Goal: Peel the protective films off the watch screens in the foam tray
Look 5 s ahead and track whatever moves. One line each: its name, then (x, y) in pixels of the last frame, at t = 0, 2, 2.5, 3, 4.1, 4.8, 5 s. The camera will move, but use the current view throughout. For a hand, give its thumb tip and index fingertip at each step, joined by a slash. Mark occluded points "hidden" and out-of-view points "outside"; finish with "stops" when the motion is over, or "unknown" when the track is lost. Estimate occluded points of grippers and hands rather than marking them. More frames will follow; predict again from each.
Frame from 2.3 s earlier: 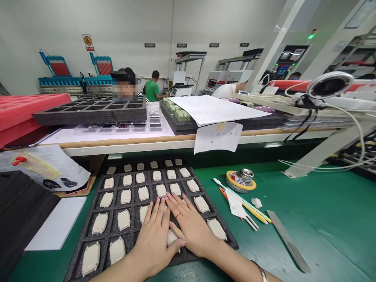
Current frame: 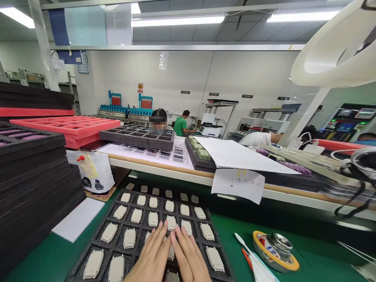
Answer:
left hand: (178, 277)/(173, 233) outside/(181, 254) outside/(181, 256) outside unknown

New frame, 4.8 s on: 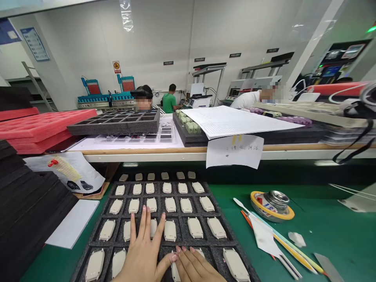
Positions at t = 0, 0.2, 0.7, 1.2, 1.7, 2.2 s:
left hand: (171, 248)/(167, 213) (172, 257)/(165, 217) outside/(169, 251) (157, 252)/(158, 220) (167, 254)/(157, 221) (169, 266)/(158, 231)
right hand: (178, 269)/(170, 253) (181, 275)/(175, 249) (163, 250)/(161, 217) (164, 266)/(165, 226) (162, 273)/(166, 232) outside/(162, 246)

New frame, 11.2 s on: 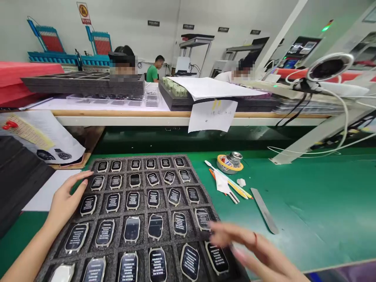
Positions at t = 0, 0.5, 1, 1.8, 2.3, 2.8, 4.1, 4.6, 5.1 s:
black foam tray of smartwatches with dark screens: (141, 223) (147, 213) (147, 210) (147, 206) (146, 203) (146, 204) (146, 208) stops
left hand: (89, 180)/(92, 173) (151, 200)/(154, 180) (151, 196)/(152, 176) (152, 197)/(154, 176) (147, 192)/(150, 175) (148, 187)/(148, 170) (135, 180)/(130, 165) (131, 178)/(125, 163) (118, 177)/(111, 163)
right hand: (227, 248)/(209, 228) (172, 196)/(169, 177) (187, 191)/(183, 174) (190, 186)/(186, 170) (190, 186)/(186, 173) (185, 177)/(184, 162) (178, 176)/(177, 162) (186, 177)/(182, 165) (188, 177)/(183, 165)

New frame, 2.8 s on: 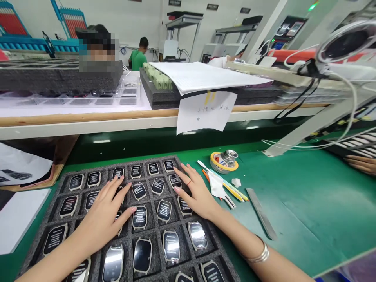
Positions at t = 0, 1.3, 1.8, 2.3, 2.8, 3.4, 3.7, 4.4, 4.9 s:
black foam tray of smartwatches with dark screens: (129, 231) (130, 236) (128, 238) (127, 237) (126, 238) (126, 240) (125, 241) (126, 241) (127, 245)
left hand: (132, 207)/(131, 184) (116, 200)/(110, 179) (110, 199)/(103, 178) (94, 199)/(86, 180) (79, 206)/(70, 183) (63, 237)/(66, 212) (74, 237)/(73, 208) (56, 272)/(52, 239) outside/(53, 250)
right hand: (176, 188)/(174, 170) (167, 189)/(165, 171) (177, 190)/(171, 175) (178, 189)/(172, 175) (179, 188)/(173, 175) (178, 189)/(174, 176) (178, 189)/(173, 177) (178, 190)/(173, 177) (178, 192)/(173, 180)

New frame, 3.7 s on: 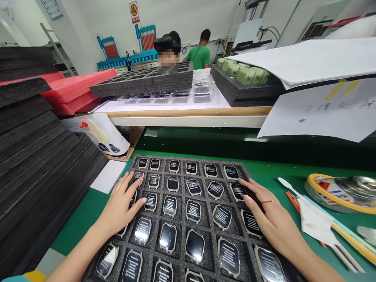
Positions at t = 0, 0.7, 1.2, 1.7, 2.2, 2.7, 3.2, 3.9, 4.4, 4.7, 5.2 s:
black foam tray of smartwatches with dark screens: (179, 219) (180, 220) (181, 223) (181, 228) (182, 232) (184, 232) (184, 230) (188, 226) (188, 227) (188, 228) (179, 226)
left hand: (143, 197)/(143, 177) (132, 213)/(130, 192) (130, 220)/(130, 199) (144, 227)/(142, 199) (156, 237)/(153, 204) (175, 242)/(174, 207) (183, 253)/(184, 213) (192, 247)/(194, 211) (192, 244)/(197, 212) (201, 263)/(209, 229) outside/(238, 262)
right hand: (245, 196)/(238, 181) (245, 198)/(238, 182) (245, 199)/(237, 184) (247, 200)/(238, 185) (221, 235)/(210, 207) (207, 246)/(198, 208) (234, 256)/(223, 217) (266, 255)/(254, 222) (277, 259)/(260, 229) (279, 259)/(264, 227) outside/(283, 260)

